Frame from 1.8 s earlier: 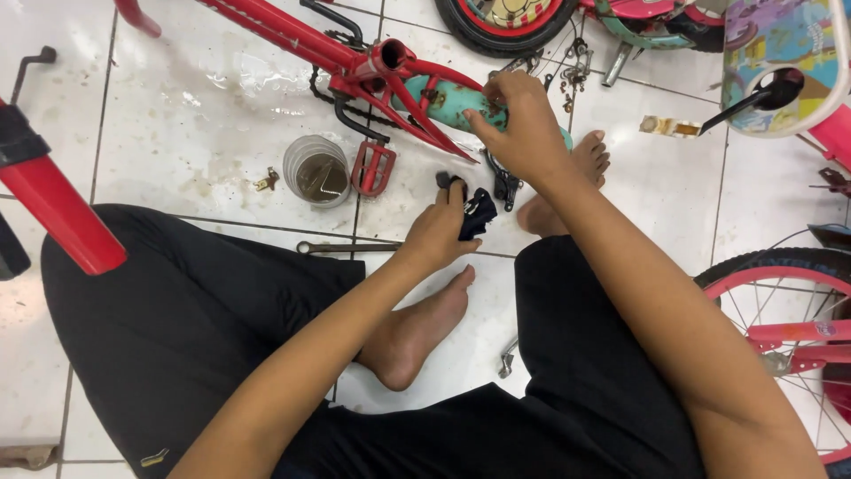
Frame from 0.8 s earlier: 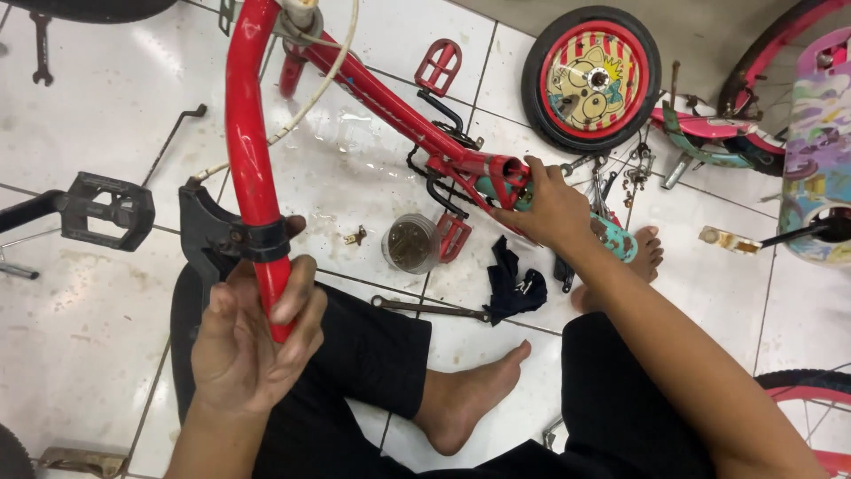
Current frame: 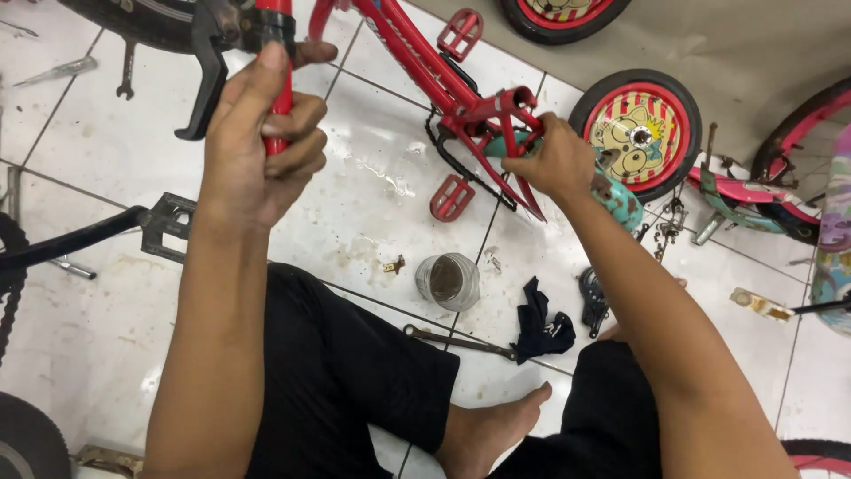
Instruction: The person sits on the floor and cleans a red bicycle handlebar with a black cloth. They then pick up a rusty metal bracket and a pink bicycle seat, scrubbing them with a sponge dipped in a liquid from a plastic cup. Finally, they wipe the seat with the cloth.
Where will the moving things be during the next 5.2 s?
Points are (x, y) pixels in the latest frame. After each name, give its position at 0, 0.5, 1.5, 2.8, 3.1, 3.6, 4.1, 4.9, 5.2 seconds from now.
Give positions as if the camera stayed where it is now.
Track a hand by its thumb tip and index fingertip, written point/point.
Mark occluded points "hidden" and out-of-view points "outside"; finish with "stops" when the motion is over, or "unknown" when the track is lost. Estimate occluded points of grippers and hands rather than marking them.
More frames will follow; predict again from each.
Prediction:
red bicycle frame with handlebar: (463, 113) (451, 69) (477, 77) stops
short rusty teal fender: (725, 210) (725, 210) (725, 210) (761, 227) (756, 242) (725, 263) (661, 280) (645, 301) (649, 308)
pink bicycle seat: (738, 189) (738, 189) (738, 189) (738, 189) (738, 189) (738, 189) (738, 189) (724, 226) (767, 212)
left hand: (260, 50)/(332, 50) (278, 0)/(335, 5) (548, 243)/(553, 221) (614, 318)/(622, 307) (615, 297)/(626, 285) (686, 254)/(659, 259) (632, 284)/(635, 272) (604, 299)/(618, 287) (606, 310)/(625, 297)
right hand: (508, 163)/(541, 126) (490, 124)/(525, 72) (581, 213)/(608, 181) (699, 230)/(712, 215) (725, 254)/(733, 237) (676, 295)/(678, 274) (725, 253)/(712, 257) (751, 242)/(750, 235) (797, 239)/(801, 227)

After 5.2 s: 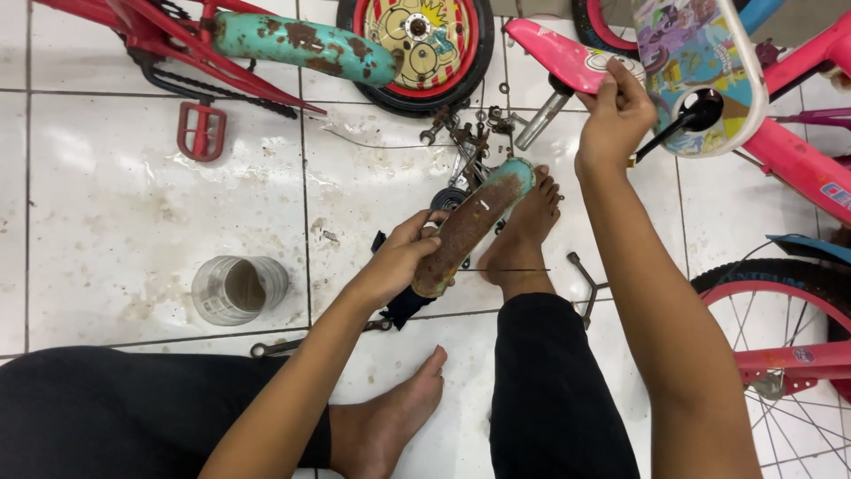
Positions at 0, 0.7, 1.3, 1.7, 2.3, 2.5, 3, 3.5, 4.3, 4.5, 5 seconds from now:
short rusty teal fender: (472, 224) (440, 235) (398, 230) (377, 251) (348, 276) (354, 281) (351, 275) (358, 279) (349, 285) stops
pink bicycle seat: (572, 60) (557, 89) (573, 121) (481, 164) (396, 185) (404, 181) (329, 178) stops
rusty brake caliper: (465, 133) (465, 133) (465, 133) (465, 133) (465, 133) (465, 133) (465, 133) (465, 133) (465, 133) (280, 190) (258, 184)
left hand: (433, 244)/(454, 219) (404, 254)/(423, 226) (364, 251)/(380, 222) (342, 272)/(355, 243) (324, 301)/(333, 275) (331, 304)/(342, 276) (333, 294)/(348, 267) (327, 284)/(343, 299) (338, 296)/(349, 274) stops
right hand: (607, 79)/(609, 62) (623, 115)/(623, 86) (636, 134)/(635, 119) (535, 161)/(534, 152) (447, 185)/(446, 178) (439, 188)/(441, 177) (382, 236)/(387, 217) (406, 242)/(393, 238) (353, 193)/(354, 164) (347, 219)/(348, 190) (350, 207)/(339, 206)

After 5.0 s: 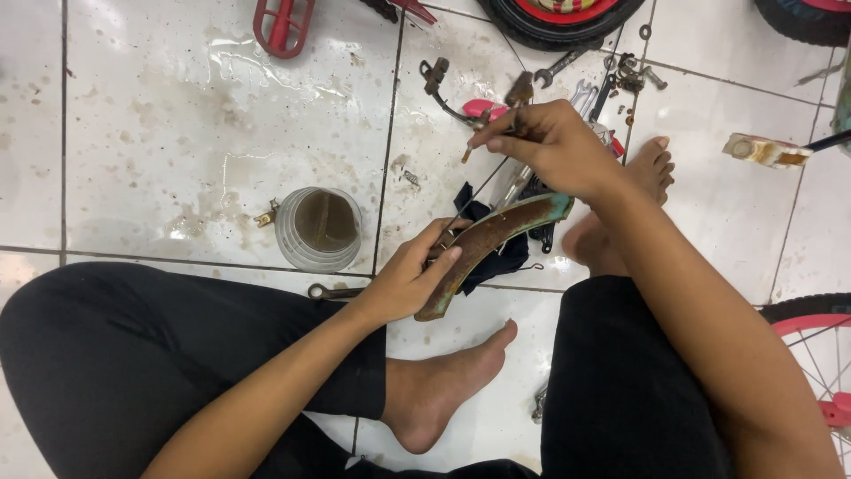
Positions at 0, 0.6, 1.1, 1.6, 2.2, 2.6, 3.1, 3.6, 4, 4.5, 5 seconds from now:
short rusty teal fender: (487, 242) (488, 235) (473, 223) (449, 209) (482, 194) (516, 185) (426, 218) stops
pink bicycle seat: (485, 110) (485, 110) (485, 110) (537, 122) (644, 88) (631, 105) (484, 177) (39, 231) (84, 173) (93, 143) (85, 134)
rusty brake caliper: (472, 109) (520, 83) (470, 110) (475, 93) stops
left hand: (455, 246)/(471, 220) (448, 247)/(465, 210) (434, 247)/(446, 203) (423, 241)/(427, 192) (452, 217)/(444, 169) (520, 213)/(485, 174) (394, 292)/(441, 284) (57, 230)/(187, 148) (31, 155)/(137, 126) (67, 143)/(85, 112) (48, 136)/(74, 104)
right hand: (491, 146)/(478, 142) (529, 147)/(498, 105) (501, 128)/(494, 101) (543, 150)/(548, 117) (677, 86)/(670, 44) (672, 124)/(662, 87) (559, 164)/(545, 109) (181, 205)/(82, 182) (339, 211)/(323, 222) (372, 231)/(373, 228) (380, 224)/(385, 220)

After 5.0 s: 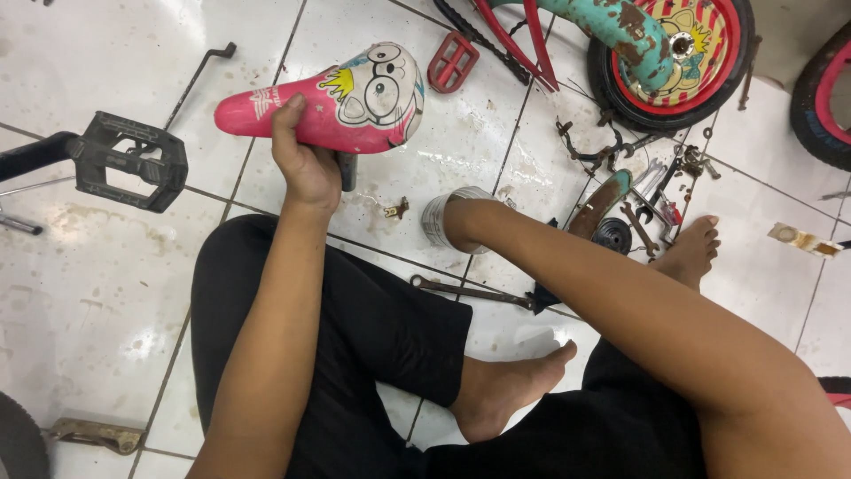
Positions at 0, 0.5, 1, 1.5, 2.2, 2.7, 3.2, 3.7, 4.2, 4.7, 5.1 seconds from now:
pink bicycle seat: (332, 104) (342, 105) (350, 100) (352, 103) (363, 117) (369, 121) (369, 120) (369, 117) (372, 120) (410, 116) (428, 120)
small yellow sponge: hidden (460, 222) (465, 211) (453, 217) (456, 218) (462, 217) (462, 217) (464, 202) (470, 201) (499, 129) (484, 79)
left hand: (296, 101)/(308, 85) (303, 103)/(335, 102) (315, 96)/(350, 76) (318, 98)/(353, 82) (344, 100)/(355, 82) (353, 109)/(370, 80) (353, 102)/(368, 83) (352, 102)/(367, 85) (354, 123)/(376, 64) (434, 164)/(404, 69) (466, 173)/(443, 63)
right hand: (477, 234)/(475, 234) (469, 235)/(470, 232) (473, 231)/(467, 213) (473, 228)/(442, 209) (467, 223)/(455, 217) (457, 222)/(452, 211) (468, 220)/(456, 211) (451, 220)/(452, 195) (478, 204)/(465, 198) (507, 148)/(488, 108) (473, 91)/(479, 66)

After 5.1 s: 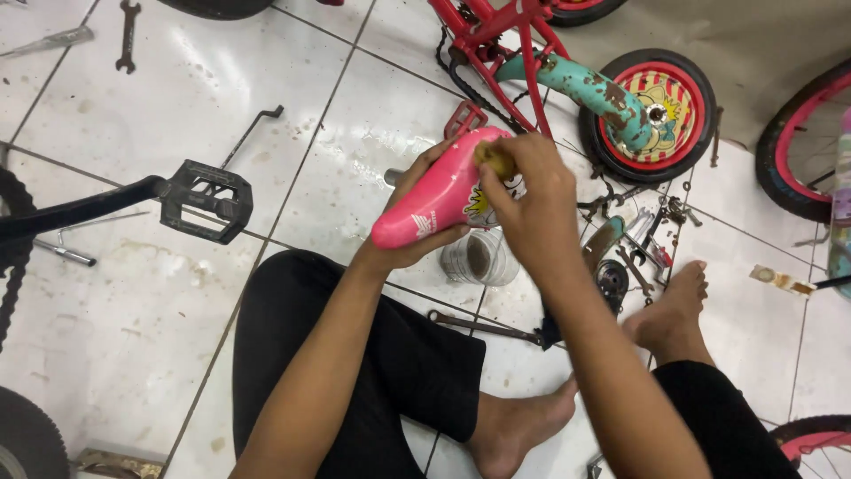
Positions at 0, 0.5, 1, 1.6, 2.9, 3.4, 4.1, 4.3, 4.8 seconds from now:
pink bicycle seat: (445, 189) (456, 189) (458, 204) (447, 189) (439, 178) (432, 173) (440, 173) (442, 167) (454, 166)
small yellow sponge: (493, 160) (447, 191) (521, 156) (466, 197) (506, 211) (453, 220) (444, 218) (480, 215) (490, 205)
left hand: (478, 232)/(459, 146) (481, 240)/(468, 152) (482, 242)/(469, 165) (473, 234)/(459, 161) (464, 200)/(452, 155) (449, 197)/(429, 137) (459, 186)/(444, 155) (450, 180)/(432, 138) (332, 228)/(430, 128)
right hand: (484, 169)/(489, 150) (435, 192)/(431, 182) (509, 158)/(511, 147) (454, 200)/(461, 189) (498, 209)/(503, 205) (451, 224)/(450, 218) (438, 224)/(442, 215) (474, 216)/(479, 208) (481, 202)/(488, 194)

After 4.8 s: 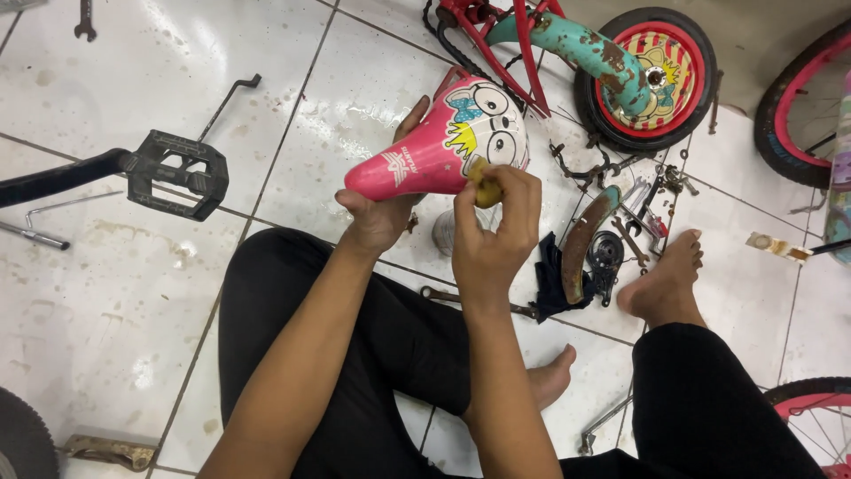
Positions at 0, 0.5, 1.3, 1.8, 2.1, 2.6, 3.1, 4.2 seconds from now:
pink bicycle seat: (445, 144) (453, 145) (461, 159) (456, 166) (459, 167) (458, 178) (462, 173) (433, 143)
small yellow sponge: (484, 185) (443, 193) (440, 201) (454, 208) (442, 220) (465, 196) (466, 192) (457, 177)
left hand: (316, 212)/(419, 102) (367, 192)/(433, 110) (418, 241)/(453, 132) (425, 265)/(454, 140) (429, 272)/(450, 133) (427, 281)/(453, 146) (435, 284)/(458, 142) (366, 244)/(422, 108)
right hand: (475, 182)/(482, 173) (428, 190)/(439, 182) (432, 201)/(422, 187) (443, 219)/(450, 187) (424, 226)/(427, 209) (450, 203)/(447, 183) (452, 194)/(447, 175) (446, 174)/(455, 163)

